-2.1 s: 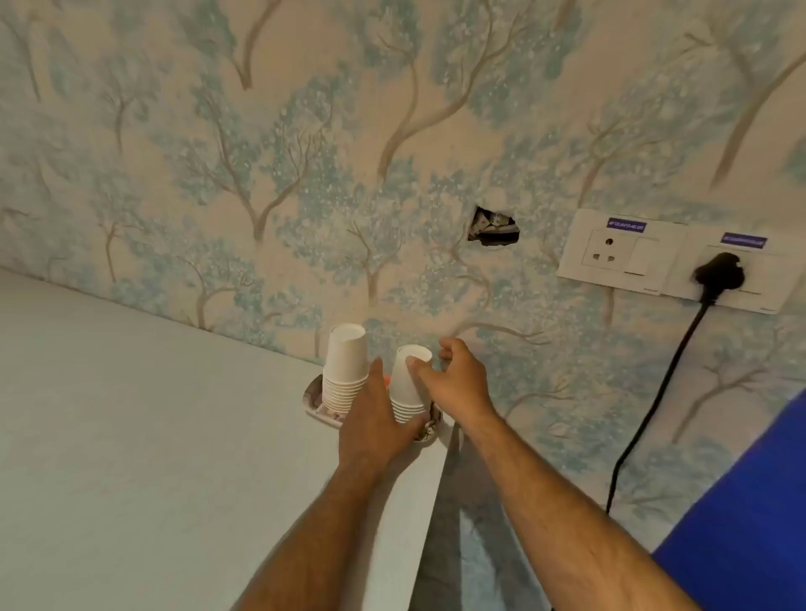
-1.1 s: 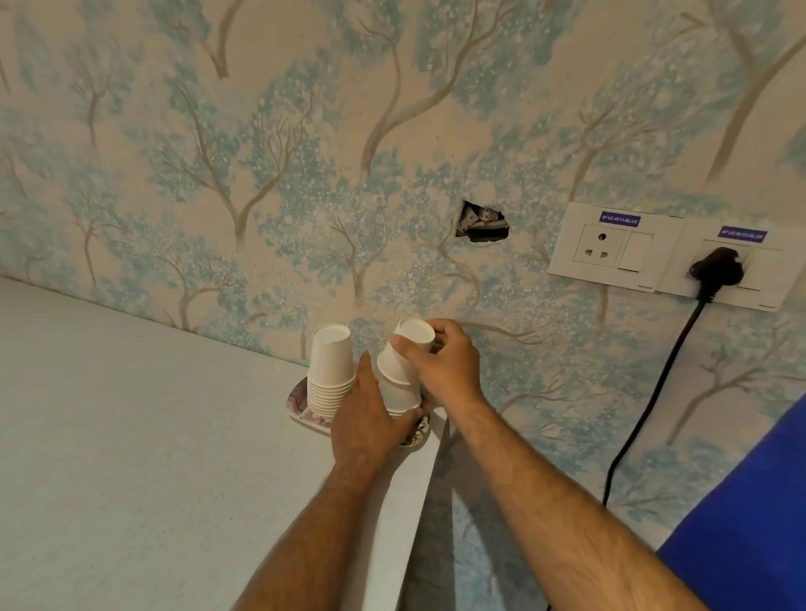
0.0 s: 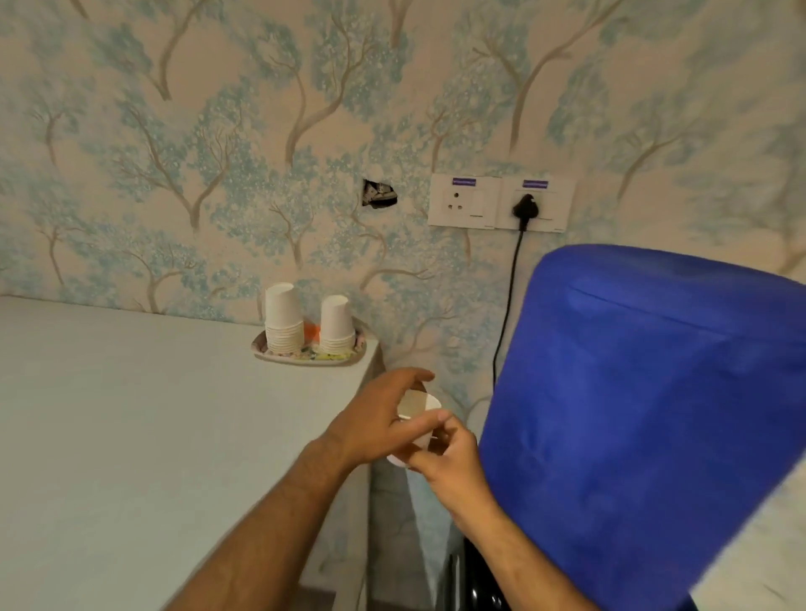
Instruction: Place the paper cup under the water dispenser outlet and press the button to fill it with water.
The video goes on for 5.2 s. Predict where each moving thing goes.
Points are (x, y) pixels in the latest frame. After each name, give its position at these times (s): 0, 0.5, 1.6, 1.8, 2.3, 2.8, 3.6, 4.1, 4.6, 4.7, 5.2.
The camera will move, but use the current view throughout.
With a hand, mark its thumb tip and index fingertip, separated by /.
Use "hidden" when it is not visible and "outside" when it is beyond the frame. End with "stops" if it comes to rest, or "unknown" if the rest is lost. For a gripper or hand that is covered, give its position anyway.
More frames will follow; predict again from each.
white paper cup: (414, 426) outside outside outside outside stops
left hand: (444, 410)/(434, 372) outside/(518, 569) outside/(515, 559) stops
right hand: (390, 448)/(407, 413) outside outside outside outside outside outside stops

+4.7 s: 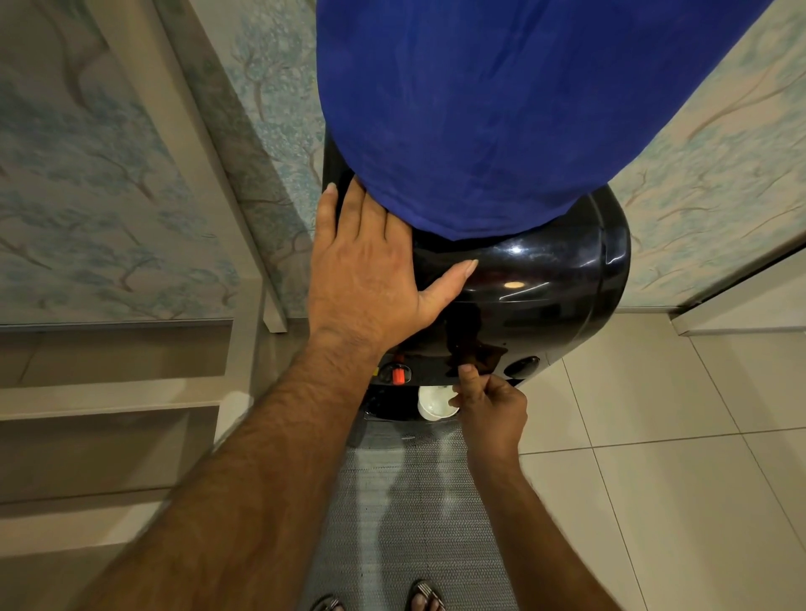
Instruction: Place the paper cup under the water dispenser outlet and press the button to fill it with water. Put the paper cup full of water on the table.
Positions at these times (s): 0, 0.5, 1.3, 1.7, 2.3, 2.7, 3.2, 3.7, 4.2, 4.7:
white paper cup: (436, 402) (436, 402) (436, 402) (436, 402) (436, 402) (436, 402) (439, 405) (439, 406) (456, 439) (425, 372)
left hand: (464, 254)/(388, 184) (463, 254)/(387, 185) (464, 256)/(389, 183) (464, 255)/(389, 183) (465, 255)/(388, 184) (464, 254)/(388, 184) (464, 256)/(389, 182) (464, 256)/(390, 185) (467, 261)/(398, 180) (372, 216)/(274, 115)
right hand: (464, 363)/(456, 390) (463, 363)/(456, 390) (465, 363)/(456, 390) (465, 362)/(456, 391) (466, 365)/(456, 400) (468, 400)/(468, 421) (408, 422)/(444, 390) (413, 416)/(447, 391) (421, 458)/(465, 413) (346, 442)/(428, 311)

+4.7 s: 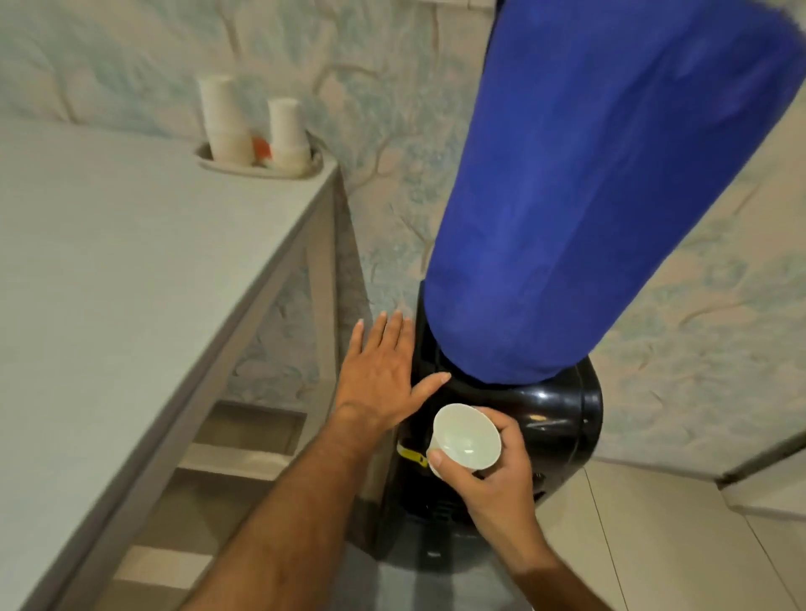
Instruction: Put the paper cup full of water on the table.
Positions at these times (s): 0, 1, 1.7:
white paper cup: (463, 442) (156, 254) (132, 274)
left hand: (446, 368)/(405, 313) (92, 267)/(6, 213) (49, 303)/outside
right hand: (428, 465)/(468, 415) (70, 252)/(162, 209) (50, 285)/(142, 227)

